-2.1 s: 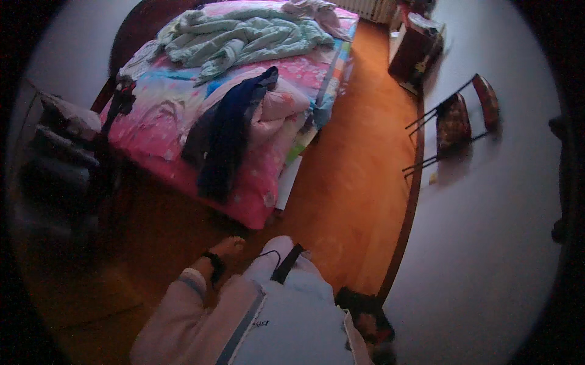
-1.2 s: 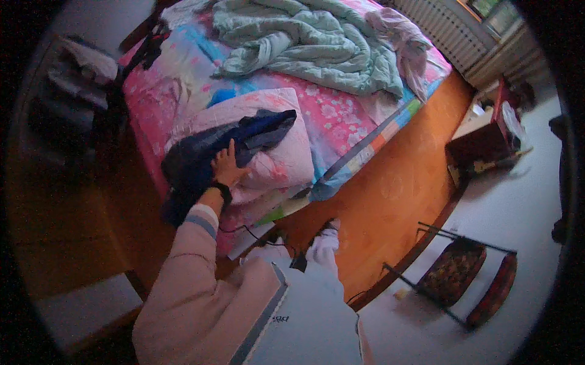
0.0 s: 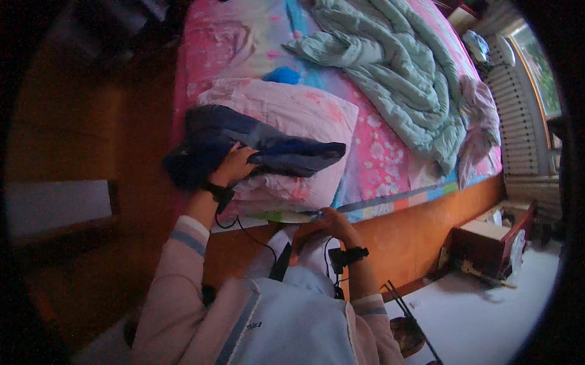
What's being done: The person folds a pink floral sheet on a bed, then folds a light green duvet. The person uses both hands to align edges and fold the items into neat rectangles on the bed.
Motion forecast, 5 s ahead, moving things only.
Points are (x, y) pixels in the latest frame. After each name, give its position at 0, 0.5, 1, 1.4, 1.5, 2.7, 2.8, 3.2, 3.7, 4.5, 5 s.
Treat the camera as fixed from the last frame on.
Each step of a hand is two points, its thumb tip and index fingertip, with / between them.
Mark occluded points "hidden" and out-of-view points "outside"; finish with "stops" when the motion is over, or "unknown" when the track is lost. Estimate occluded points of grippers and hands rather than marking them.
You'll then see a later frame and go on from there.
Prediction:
dark blue plaid garment: (247, 146) (347, 166) (455, 126) (435, 105) stops
pink quilt with red flowers: (279, 123) (279, 123) (279, 123) (284, 132) (280, 137) (212, 115) (206, 116) (192, 135) (168, 173) (240, 129) (328, 157)
left hand: (258, 165)/(256, 149) (384, 220)/(380, 187) (312, 207)/(302, 184) (291, 190)/(286, 160) (303, 193)/(302, 159) (158, 163)/(126, 139) (148, 166)/(111, 146) (141, 176)/(99, 163) (130, 191)/(87, 184) (154, 207)/(119, 202) (251, 217)/(239, 211)
right hand: (317, 224)/(321, 209) (357, 224)/(349, 209) (474, 123)/(478, 116) (354, 168)/(354, 175) (334, 181)/(328, 189) (327, 172)/(326, 183) (319, 177)/(322, 189) (303, 183)/(314, 184) (267, 200)/(254, 211) (400, 116)/(381, 119) (421, 191)/(410, 195)

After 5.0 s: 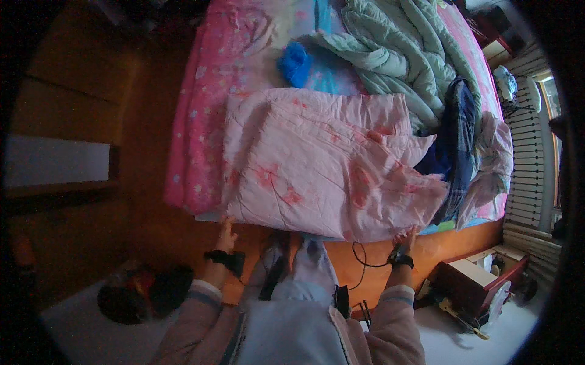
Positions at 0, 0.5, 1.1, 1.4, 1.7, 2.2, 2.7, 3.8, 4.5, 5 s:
pink quilt with red flowers: (324, 169) (337, 168) (335, 155) (327, 152) (321, 150) (298, 154) (304, 149) (295, 158) stops
left hand: (234, 214)/(224, 205) (276, 148)/(252, 132) (210, 161)/(201, 159) (234, 164)/(229, 163) (218, 161)/(217, 161) (229, 152)/(214, 134) (328, 158)/(324, 154) (306, 208)/(297, 190) (281, 231)/(279, 220) (322, 229)/(321, 222)
right hand: (415, 224)/(403, 224) (419, 211)/(436, 197) (417, 143)/(430, 129) (417, 186)/(423, 190) (402, 193)/(403, 191) (381, 160)/(388, 159) (326, 175)/(331, 160) (377, 181)/(368, 187) (394, 220)/(392, 224) (380, 285)/(377, 288)

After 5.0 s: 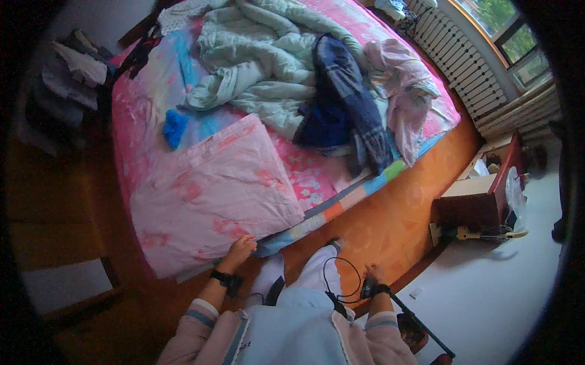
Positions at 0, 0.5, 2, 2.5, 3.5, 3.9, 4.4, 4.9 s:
dark blue plaid garment: (340, 105) (340, 105) (411, 121) (427, 166) (484, 170) (497, 145) (507, 144) (508, 144)
left hand: (254, 243)/(255, 237) (337, 231)/(328, 218) (427, 148)/(415, 136) (445, 193)/(433, 178) (450, 182)/(444, 160) (449, 150)/(439, 142) (449, 139)/(441, 136) (474, 136)/(467, 135)
right hand: (365, 262)/(365, 265) (416, 250)/(416, 252) (434, 170)/(427, 174) (436, 139)/(426, 143) (507, 174)/(500, 168) (514, 152)/(507, 146) (520, 151)/(515, 148) (517, 153)/(514, 152)

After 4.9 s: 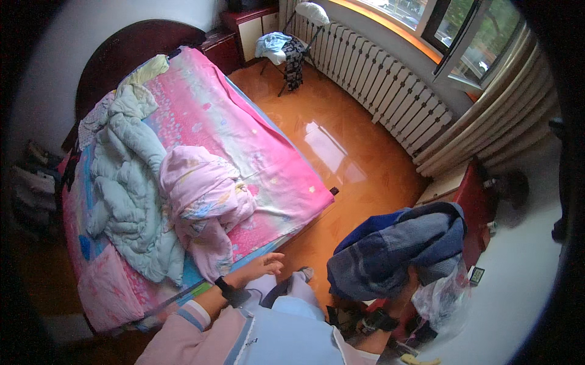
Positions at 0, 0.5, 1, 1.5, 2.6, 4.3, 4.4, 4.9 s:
dark blue plaid garment: (398, 248) (417, 150) (403, 90) (388, 60) (313, 10) (271, 23) (271, 23) hidden
left hand: (278, 265)/(281, 258) (295, 203)/(295, 201) (324, 146)/(319, 149) (322, 133)/(319, 137) (279, 95)/(275, 102) (249, 123)/(245, 134) (239, 146)/(239, 163) (209, 170)/(201, 183)
right hand: (410, 270)/(411, 261) (434, 178)/(434, 176) (416, 113)/(414, 112) (397, 76)/(398, 76) (321, 4)/(320, 5) (267, 49)/(265, 51) (265, 50)/(262, 53) (261, 62)/(259, 64)

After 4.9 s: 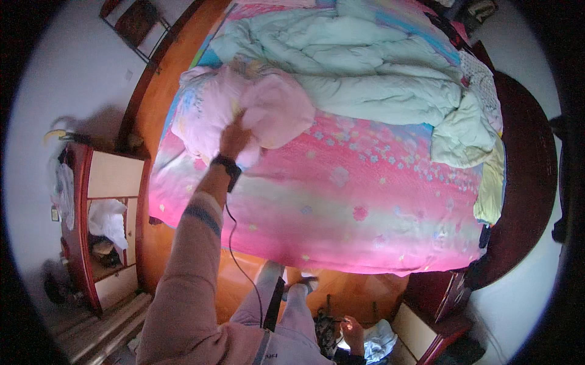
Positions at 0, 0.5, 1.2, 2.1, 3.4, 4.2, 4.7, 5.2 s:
pink sheet with blue and yellow flowers: (242, 109) (262, 170) (261, 184) (461, 186) (381, 204) (392, 186) (398, 184) (402, 230)
left hand: (259, 143)/(254, 123) (255, 215)/(246, 212) (152, 150)/(158, 146) (397, 189)/(389, 140) (207, 140)/(209, 134) (331, 203)/(328, 198) (355, 189)/(353, 180) (252, 342)/(234, 322)
right hand: (342, 324)/(346, 319) (342, 302)/(346, 295) (352, 240)/(360, 232) (550, 251)/(550, 249) (481, 251)/(484, 242) (500, 267)/(504, 257) (473, 295)/(476, 295) (484, 273)/(483, 268)

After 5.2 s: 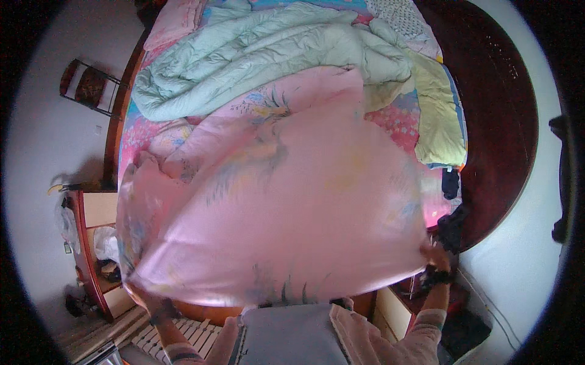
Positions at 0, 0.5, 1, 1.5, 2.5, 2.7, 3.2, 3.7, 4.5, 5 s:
pink sheet with blue and yellow flowers: (279, 196) (266, 181) (272, 162) (272, 162) (293, 174) (289, 182) (281, 208) (278, 207) (333, 153) (331, 168)
left hand: (130, 278)/(130, 269) (117, 217)/(113, 209) (262, 208)/(258, 188) (279, 221)/(278, 199) (267, 149)/(265, 138) (252, 136)/(248, 125) (277, 159)/(283, 155) (247, 166)/(260, 153) (243, 79)/(238, 67) (290, 226)/(289, 204)
right hand: (430, 234)/(430, 227) (393, 245)/(397, 234) (370, 208)/(383, 202) (372, 193)/(378, 190) (381, 157)/(386, 151) (362, 224)/(359, 219) (354, 231)/(356, 221) (361, 188)/(364, 185) (475, 152)/(481, 150) (415, 235)/(420, 230)

